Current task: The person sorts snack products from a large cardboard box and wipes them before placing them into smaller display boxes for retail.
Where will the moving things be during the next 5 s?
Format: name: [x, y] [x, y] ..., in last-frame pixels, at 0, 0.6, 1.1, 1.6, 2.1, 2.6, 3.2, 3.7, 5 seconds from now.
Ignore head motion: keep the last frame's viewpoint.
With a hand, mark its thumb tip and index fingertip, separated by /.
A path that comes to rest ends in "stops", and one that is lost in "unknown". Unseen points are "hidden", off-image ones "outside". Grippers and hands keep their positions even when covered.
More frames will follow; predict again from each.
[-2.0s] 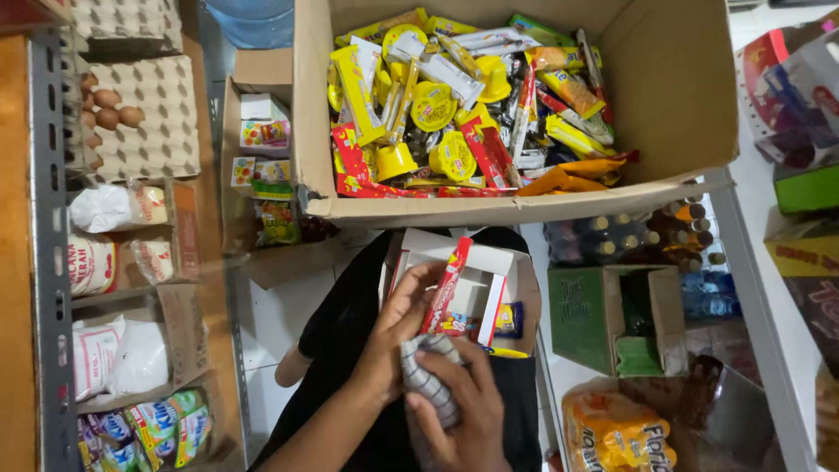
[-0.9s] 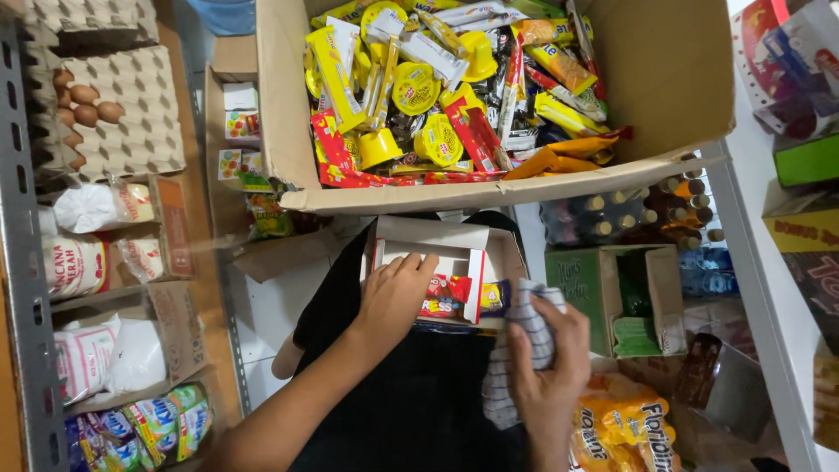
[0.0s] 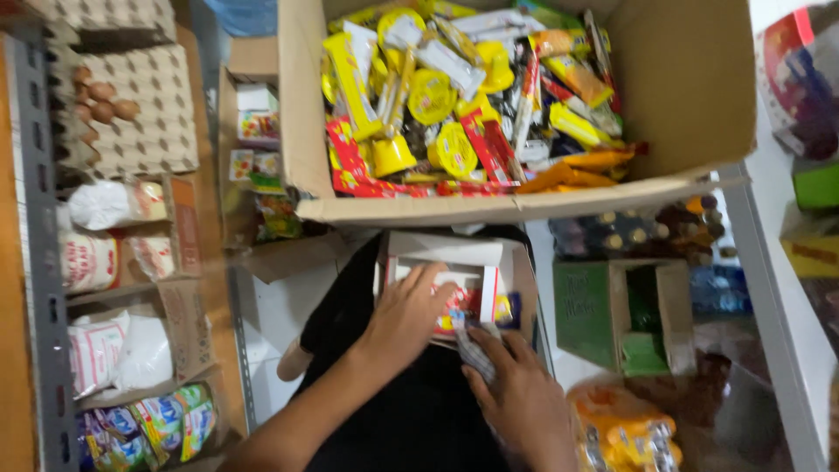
checkered cloth: [477, 351] [512, 337] [441, 368] [448, 383] [514, 393] [476, 334] [440, 347] [534, 371] [429, 393]
red Choco Kress bar: [443, 296] [449, 340] stops
red Choco Kress bar: [346, 157] [346, 157] [364, 150] [441, 239] [470, 331] [489, 338] [489, 333] [497, 330] [456, 335]
left hand: [441, 303]/[450, 286] [352, 116]/[353, 111] [355, 128]/[357, 122] [346, 177]/[339, 174] [418, 287]/[464, 263] [422, 315]/[476, 269] [400, 307]/[452, 258] [411, 292]/[424, 257] [422, 311]/[452, 261]
right hand: [469, 372]/[476, 325] [496, 343]/[515, 302] [437, 395]/[433, 357] [445, 401]/[448, 371] [487, 393]/[495, 347] [465, 345]/[487, 307] [432, 366]/[442, 330] [520, 356]/[540, 334] [411, 426]/[418, 389]

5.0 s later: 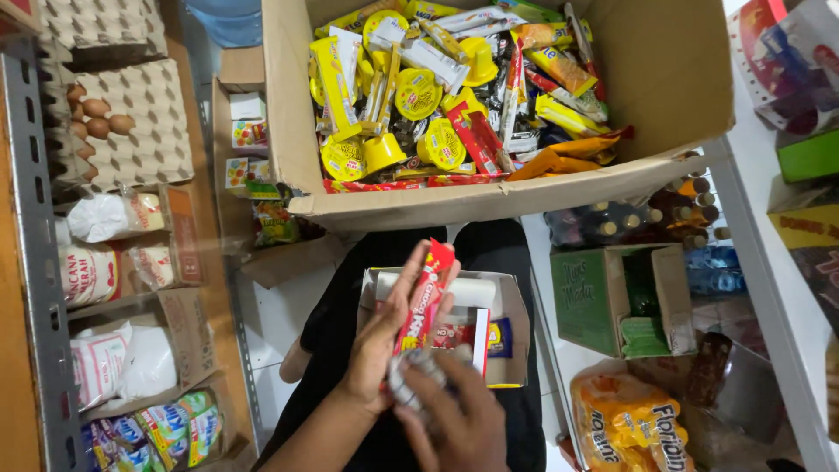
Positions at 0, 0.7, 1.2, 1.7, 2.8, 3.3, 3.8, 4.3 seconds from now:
checkered cloth: [417, 378] [430, 385] [515, 364] [547, 373] [475, 351] [486, 331] [482, 326] [471, 362]
red Choco Kress bar: [422, 304] [437, 298] [466, 295] [438, 312] [432, 315] [430, 302] stops
red Choco Kress bar: [475, 139] [475, 139] [475, 139] [475, 139] [475, 139] [475, 139] [475, 153] [427, 103]
left hand: [402, 296]/[433, 248] [416, 299]/[433, 261] [455, 336]/[458, 278] [425, 327]/[440, 302] [419, 325]/[421, 308] [446, 142]/[458, 134] [465, 127]/[460, 117] [399, 73]/[411, 81]
right hand: [402, 411]/[406, 373] [425, 387]/[439, 351] [524, 339]/[537, 311] [569, 346]/[583, 320] [469, 366]/[477, 329] [473, 352]/[478, 305] [475, 349]/[477, 305] [471, 380]/[464, 341]

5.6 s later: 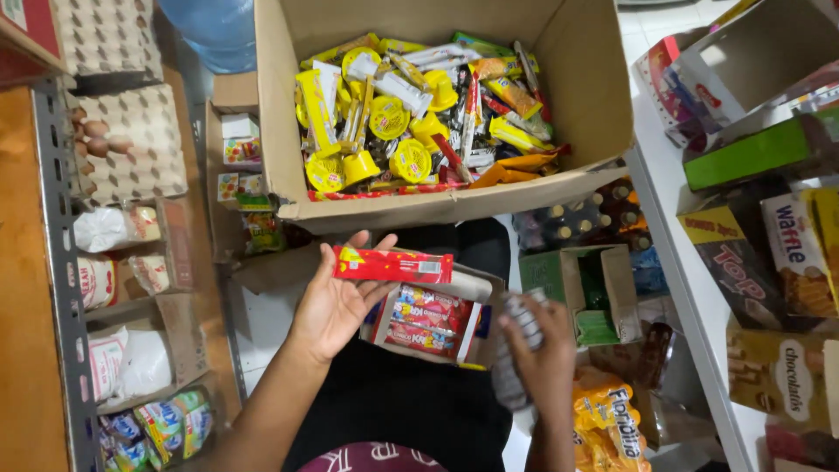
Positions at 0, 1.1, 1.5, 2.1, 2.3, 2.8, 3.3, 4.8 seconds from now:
checkered cloth: [516, 347] [479, 279] [505, 295] [475, 272] [492, 237] [503, 245] [480, 320] [484, 262]
red Choco Kress bar: [392, 265] [452, 267] [450, 266] [457, 271] [454, 281] [461, 281] [421, 258] [437, 292]
left hand: [323, 245]/[362, 239] [404, 249]/[445, 226] [383, 237]/[436, 236] [425, 235]/[465, 227] [433, 234]/[477, 224] [437, 249]/[474, 233] [413, 235]/[428, 221] [429, 260]/[443, 246]
right hand: [503, 321]/[518, 296] [465, 274]/[484, 254] [495, 265]/[516, 243] [467, 284]/[479, 255] [478, 250]/[489, 227] [482, 256]/[496, 236] [473, 339]/[489, 317] [469, 264]/[484, 241]

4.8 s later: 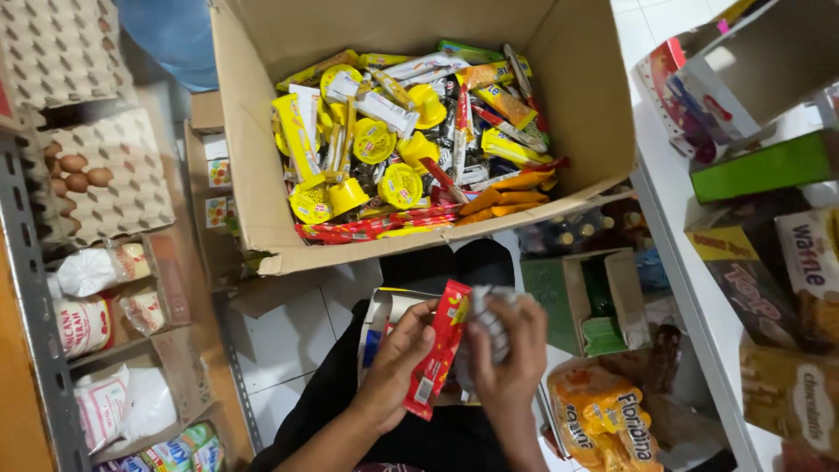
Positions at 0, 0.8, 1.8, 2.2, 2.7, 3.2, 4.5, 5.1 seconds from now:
checkered cloth: [488, 328] [550, 356] [522, 379] [512, 374] [480, 280] [455, 276] [422, 304] [439, 335]
red Choco Kress bar: [439, 349] [446, 337] [428, 373] [427, 371] [426, 367] [426, 367] hidden hidden
red Choco Kress bar: hidden hidden hidden hidden hidden [410, 212] [396, 338] [410, 343]
large cardboard box of snacks: [419, 111] [419, 111] [419, 111] [419, 111] [427, 109] [439, 100] [417, 109] [417, 109]
left hand: [429, 327]/[444, 303] [447, 347]/[454, 325] [427, 378]/[434, 368] [435, 379]/[441, 366] [364, 247]/[382, 226] [381, 212]/[381, 212] [372, 286]/[411, 275] [396, 285]/[424, 282]
right hand: [472, 328]/[488, 305] [552, 327]/[569, 313] [518, 351]/[533, 335] [494, 357]/[514, 340] [464, 287]/[490, 254] [446, 289]/[455, 256] [417, 331]/[417, 299] [437, 349]/[438, 324]

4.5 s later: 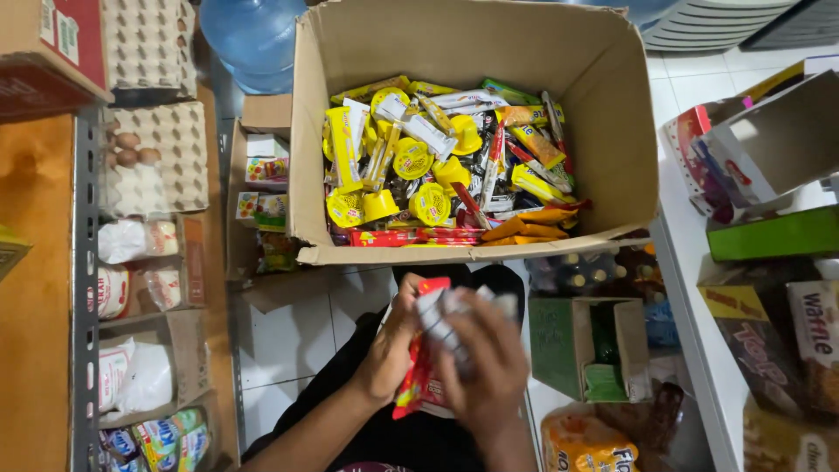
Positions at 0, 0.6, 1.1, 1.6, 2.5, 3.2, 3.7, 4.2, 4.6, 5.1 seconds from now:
checkered cloth: [448, 321] [461, 354] [488, 333] [486, 341] [491, 338] [497, 335] [454, 384] [432, 393] [492, 358] [505, 354]
red Choco Kress bar: [419, 351] [431, 357] [435, 371] [438, 374] [435, 382] [447, 366] [427, 368] [416, 319] [450, 359] [451, 362]
left hand: [404, 298]/[439, 293] [426, 300]/[450, 301] [443, 317]/[461, 315] [446, 317]/[466, 318] [447, 319]/[473, 322] [447, 320]/[455, 327] [430, 310]/[447, 314] [407, 296]/[417, 286] [445, 327]/[456, 322] [456, 357]/[462, 337]
right hand: [440, 347]/[446, 316] [455, 367]/[462, 343] [471, 353]/[480, 327] [468, 363]/[478, 334] [474, 347]/[489, 321] [481, 343]/[494, 317] [443, 392]/[453, 365] [421, 410]/[420, 381] [479, 354]/[494, 329] [501, 351]/[515, 333]

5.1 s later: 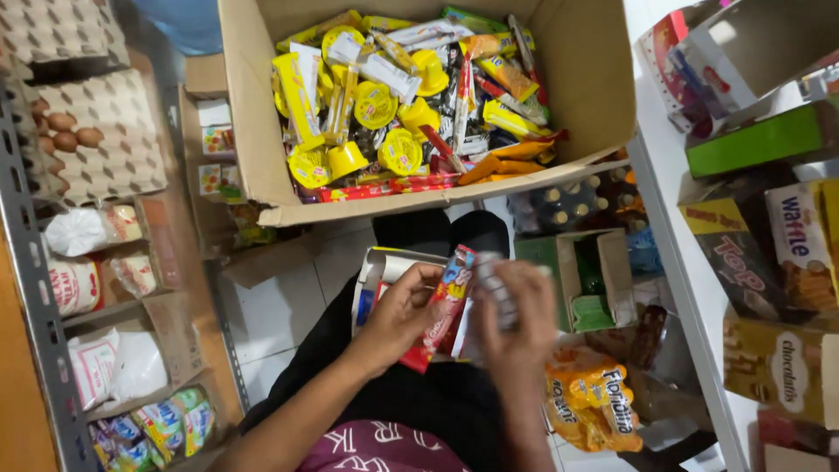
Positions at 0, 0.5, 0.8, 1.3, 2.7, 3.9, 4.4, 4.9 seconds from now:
checkered cloth: [493, 294] [533, 346] [534, 344] [524, 345] [439, 222] [481, 237] [497, 250] [518, 250]
red Choco Kress bar: [440, 309] [434, 335] [428, 336] [426, 339] [422, 283] hidden hidden hidden
red Choco Kress bar: hidden hidden hidden [391, 194] [391, 197] [427, 275] [446, 294] [457, 289]
large cardboard box of snacks: [426, 72] [426, 72] [426, 72] [426, 72] [435, 26] [435, 53] stops
left hand: [444, 303]/[449, 283] [436, 340]/[453, 329] [427, 338]/[437, 329] [425, 353]/[434, 342] [360, 214]/[362, 211] [419, 277]/[444, 238] [428, 282]/[460, 250] [429, 278]/[470, 256]
right hand: [488, 292]/[501, 271] [541, 319]/[556, 300] [539, 317]/[554, 300] [525, 319]/[538, 301] [431, 234]/[433, 205] [467, 243]/[481, 217] [479, 255]/[497, 235] [499, 259]/[516, 238]

